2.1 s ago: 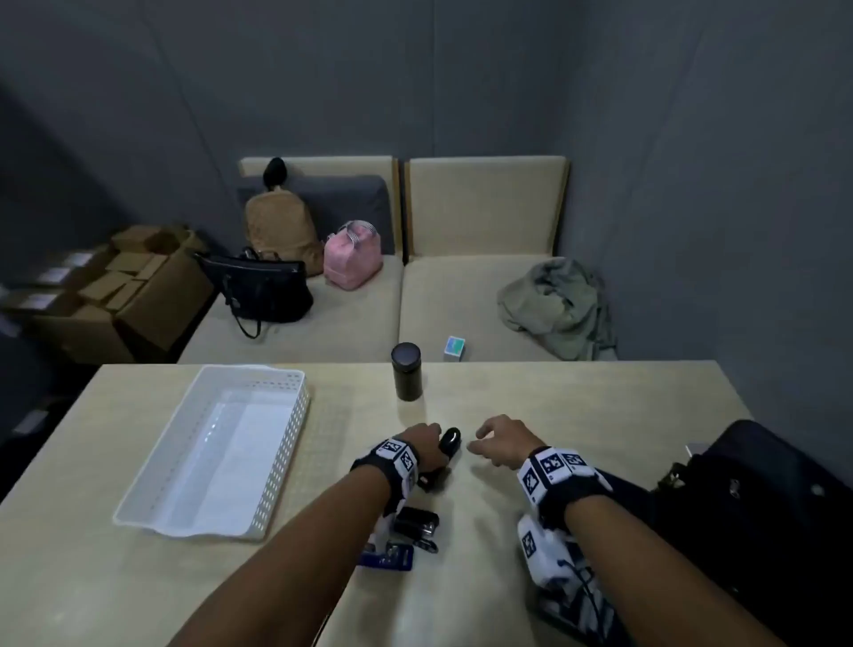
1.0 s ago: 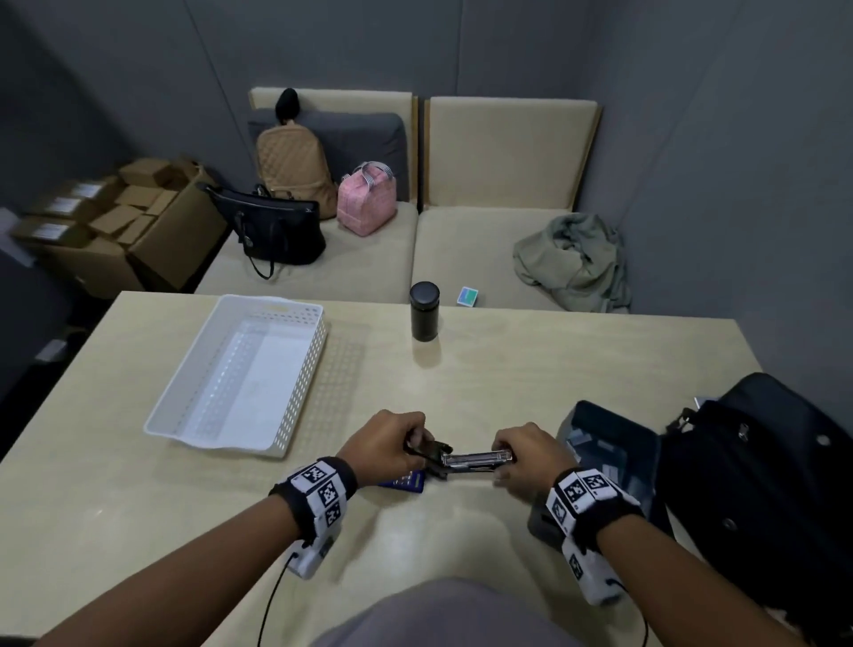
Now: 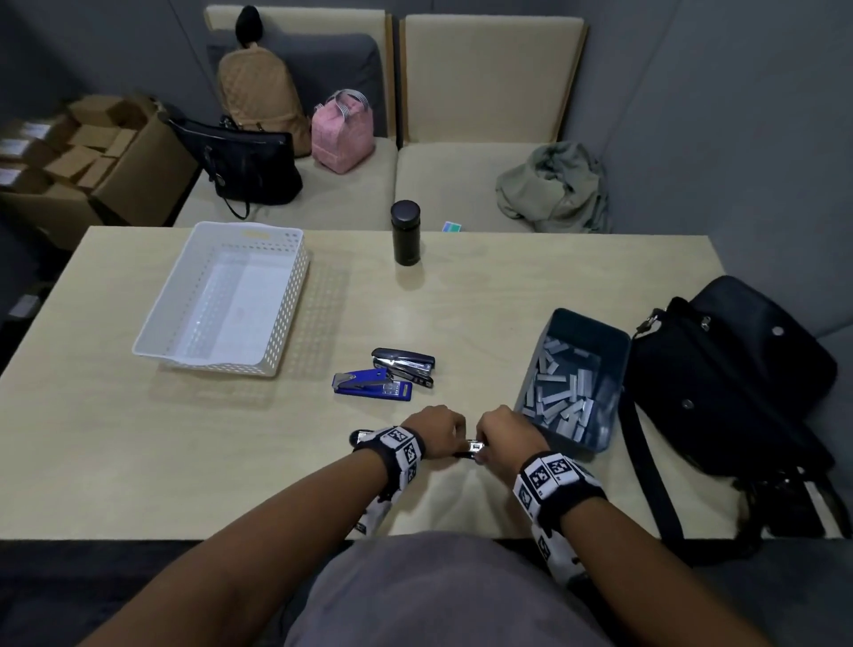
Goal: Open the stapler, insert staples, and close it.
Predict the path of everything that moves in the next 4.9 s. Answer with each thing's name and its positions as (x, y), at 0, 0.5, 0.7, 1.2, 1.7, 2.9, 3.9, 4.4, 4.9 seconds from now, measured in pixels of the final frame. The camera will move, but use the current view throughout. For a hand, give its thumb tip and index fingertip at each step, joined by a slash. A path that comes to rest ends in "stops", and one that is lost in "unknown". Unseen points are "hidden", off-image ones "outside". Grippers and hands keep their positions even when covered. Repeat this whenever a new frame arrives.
strip of staples: hidden hidden hidden hidden hidden hidden (466, 380) (461, 437) (460, 440)
left hand: (470, 445)/(458, 446) (477, 443)/(465, 438) (483, 443)/(467, 437) (465, 442)/(453, 440) (444, 441)/(442, 440) (446, 441)/(446, 438) (443, 441)/(440, 441) stops
right hand: (482, 455)/(484, 442) (486, 450)/(486, 443) (482, 450)/(486, 445) (483, 449)/(483, 442) (482, 445)/(484, 440) (563, 408)/(563, 406) (467, 396)/(468, 378) (465, 436)/(460, 438) (462, 442)/(461, 440)

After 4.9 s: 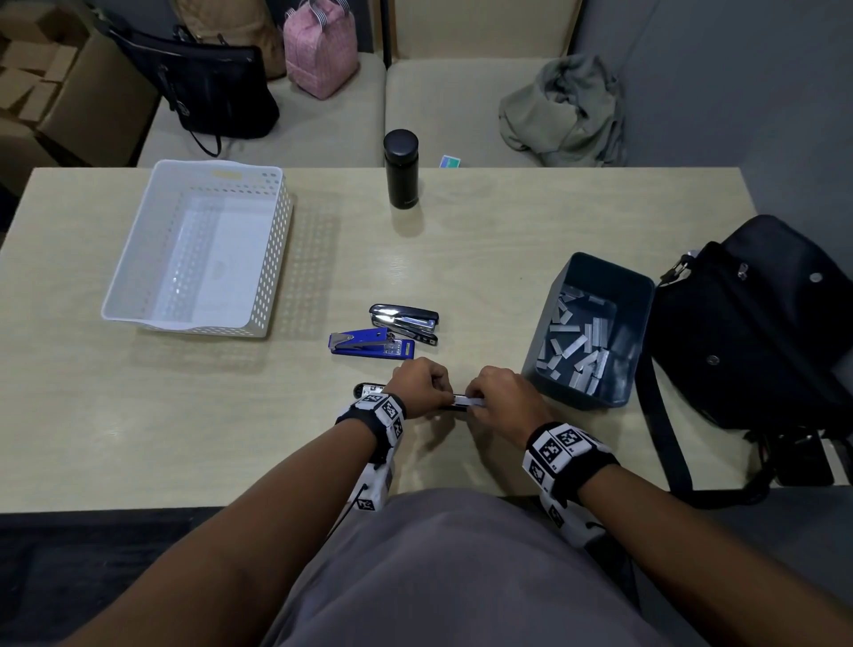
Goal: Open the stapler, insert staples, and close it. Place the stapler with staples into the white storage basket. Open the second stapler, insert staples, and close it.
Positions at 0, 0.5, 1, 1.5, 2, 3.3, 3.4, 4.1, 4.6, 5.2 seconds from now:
black stapler with orange tip: (443, 402) (443, 401) (443, 401) (434, 387) (464, 392) (246, 222) (256, 214) (263, 220) stops
black and chrome stapler: (405, 321) (405, 321) (405, 321) (405, 321) (405, 321) (405, 321) (405, 321) (405, 321) (430, 325) (464, 341)
left hand: (450, 401)/(446, 402) (452, 401)/(447, 402) (449, 401)/(446, 401) (394, 394)/(393, 378) (441, 406)/(451, 374) (242, 208)/(246, 232) (250, 207)/(257, 230) (299, 186)/(298, 179) (427, 328)/(415, 309) (454, 349)/(450, 330)
right hand: (470, 402)/(468, 399) (474, 403)/(467, 398) (476, 406)/(471, 400) (481, 393)/(473, 385) (480, 420)/(458, 356) (264, 250)/(282, 222) (278, 253)/(298, 229) (398, 260)/(397, 248) (487, 314)/(478, 306) (476, 352)/(477, 342)

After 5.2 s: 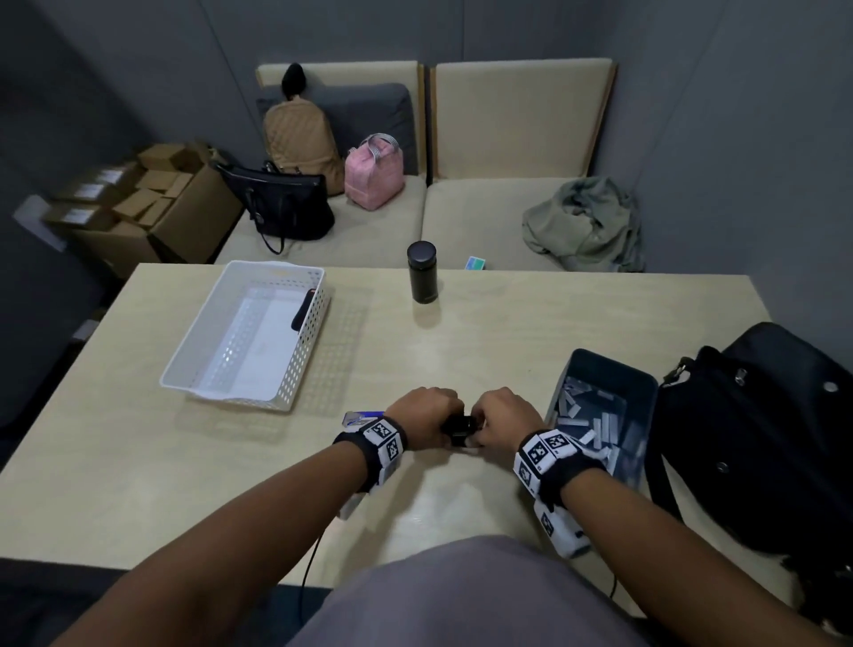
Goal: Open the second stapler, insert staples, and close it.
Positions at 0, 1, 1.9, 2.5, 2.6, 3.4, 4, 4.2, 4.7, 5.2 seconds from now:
black and chrome stapler: (461, 428) (440, 474) (460, 469) (460, 469) (461, 469) (448, 475) stops
strip of staples: hidden hidden hidden hidden (596, 381) (516, 433) (456, 472) (456, 472) (456, 472) hidden
left hand: (454, 436)/(452, 417) (415, 479)/(428, 467) (453, 463)/(455, 464) (452, 464)/(462, 465) (451, 464)/(462, 464) (449, 475)/(450, 473) (449, 474)/(448, 475) (450, 474)/(451, 475) (452, 476)/(454, 472) (413, 488)/(428, 462)
right hand: (475, 441)/(478, 431) (478, 474)/(488, 470) (556, 431)/(562, 432) (592, 400)/(578, 401) (585, 382)/(581, 377) (478, 449)/(481, 460) (464, 470)/(469, 475) (462, 472)/(468, 472) (464, 475)/(472, 474) (489, 477)/(480, 461)

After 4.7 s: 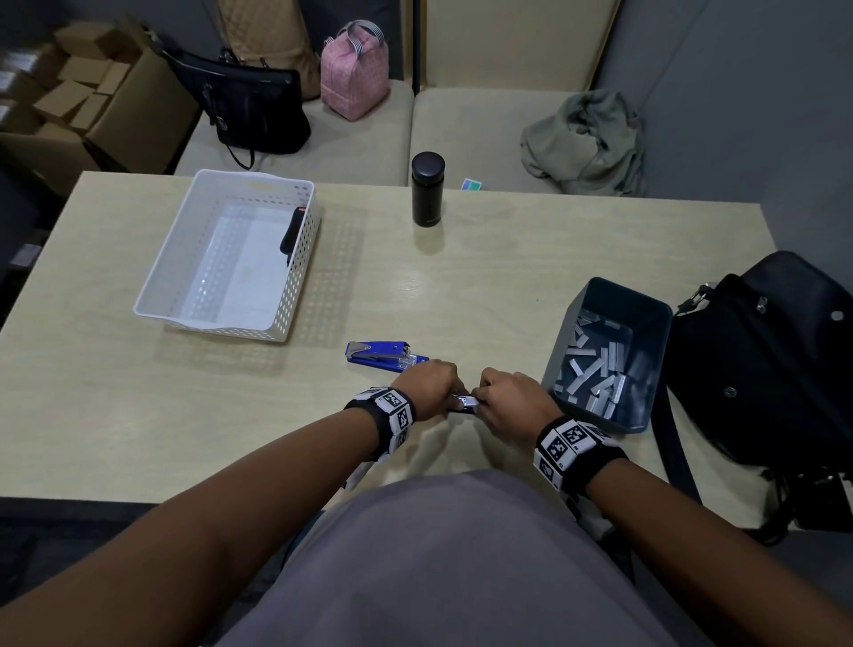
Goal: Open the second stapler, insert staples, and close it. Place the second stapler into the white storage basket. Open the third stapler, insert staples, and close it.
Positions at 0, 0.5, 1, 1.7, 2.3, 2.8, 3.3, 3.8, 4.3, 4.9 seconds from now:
black and chrome stapler: (460, 403) (457, 403) (469, 401) (428, 284) (246, 236) (281, 225) stops
blue stapler: (384, 356) (384, 356) (384, 356) (384, 356) (384, 356) (384, 356) (389, 357) (470, 382) (459, 391) (480, 393)
left hand: (463, 404)/(464, 400) (423, 416)/(436, 391) (457, 406)/(458, 382) (416, 281)/(397, 253) (244, 212)/(244, 228) (284, 221)/(271, 233) (357, 241)/(366, 237) (461, 391)/(455, 374) (424, 378)/(417, 369) (482, 383)/(472, 384)
right hand: (477, 403)/(482, 402) (501, 404)/(491, 389) (503, 402)/(471, 374) (422, 279)/(415, 287) (312, 254)/(314, 252) (353, 291)/(357, 286) (395, 363)/(400, 353) (477, 387)/(482, 382) (499, 392)/(499, 385) (496, 372)/(499, 352)

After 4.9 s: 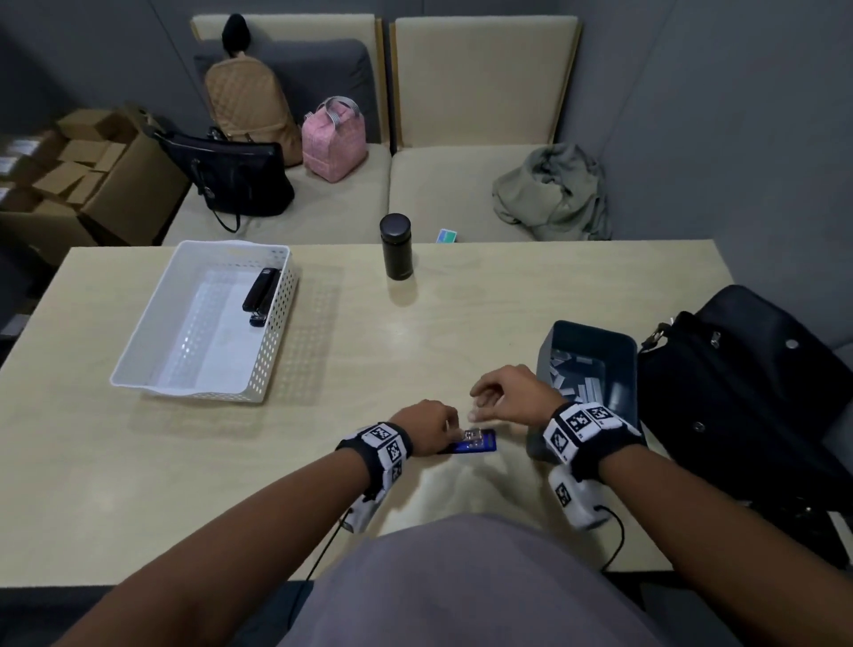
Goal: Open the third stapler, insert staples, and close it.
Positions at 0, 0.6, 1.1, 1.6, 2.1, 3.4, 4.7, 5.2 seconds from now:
blue stapler: (461, 442) (458, 442) (458, 442) (464, 442) (433, 463) (433, 465) (420, 464) (421, 462)
strip of staples: hidden hidden hidden (520, 366) (457, 438) (437, 444) (429, 458) (425, 457)
left hand: (460, 432)/(451, 433) (456, 433)/(448, 436) (451, 434)/(448, 437) (472, 438)/(452, 452) (414, 458)/(419, 450) (403, 450)/(421, 450) stops
right hand: (469, 421)/(473, 400) (573, 393)/(562, 385) (565, 393)/(575, 396) (520, 372)/(514, 365) (463, 443)/(454, 436) (449, 445)/(432, 438) (430, 463)/(430, 454) (440, 468)/(431, 440)

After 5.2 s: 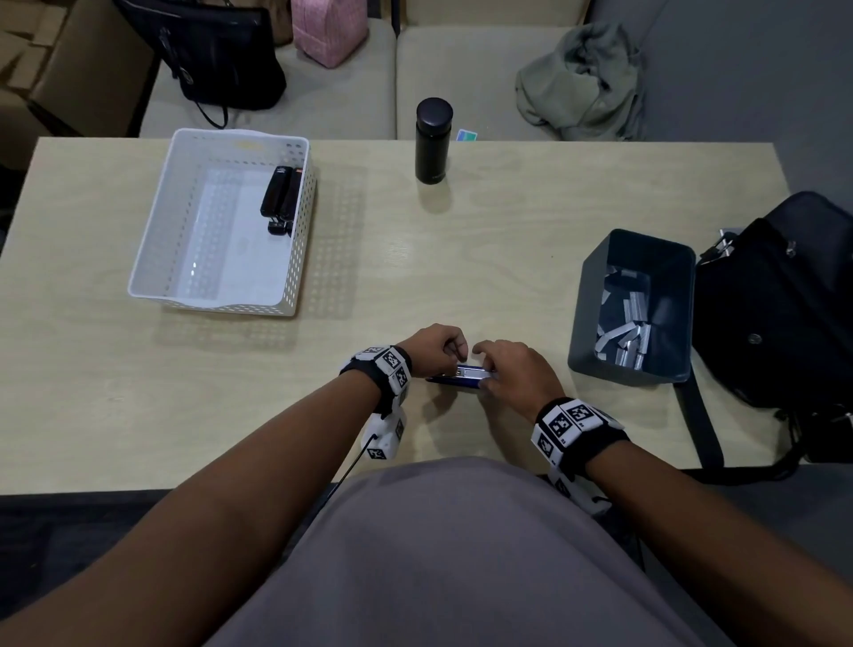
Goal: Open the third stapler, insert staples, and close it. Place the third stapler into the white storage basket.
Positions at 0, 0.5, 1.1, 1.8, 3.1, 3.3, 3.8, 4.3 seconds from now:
blue stapler: (460, 376) (447, 374) (467, 365) (495, 365) (228, 157) (256, 140) (278, 158) (224, 199)
left hand: (445, 364)/(463, 360) (383, 376)/(388, 364) (391, 358)/(392, 348) (469, 365)/(472, 346) (221, 193)/(225, 160) (253, 184)/(251, 149) (263, 188)/(273, 154) (212, 167)/(247, 172)
right hand: (487, 381)/(475, 354) (490, 379)/(482, 358) (499, 366)/(500, 351) (507, 324)/(498, 322) (290, 208)/(290, 217) (318, 180)/(322, 179) (282, 100)/(277, 90) (223, 141)/(216, 155)

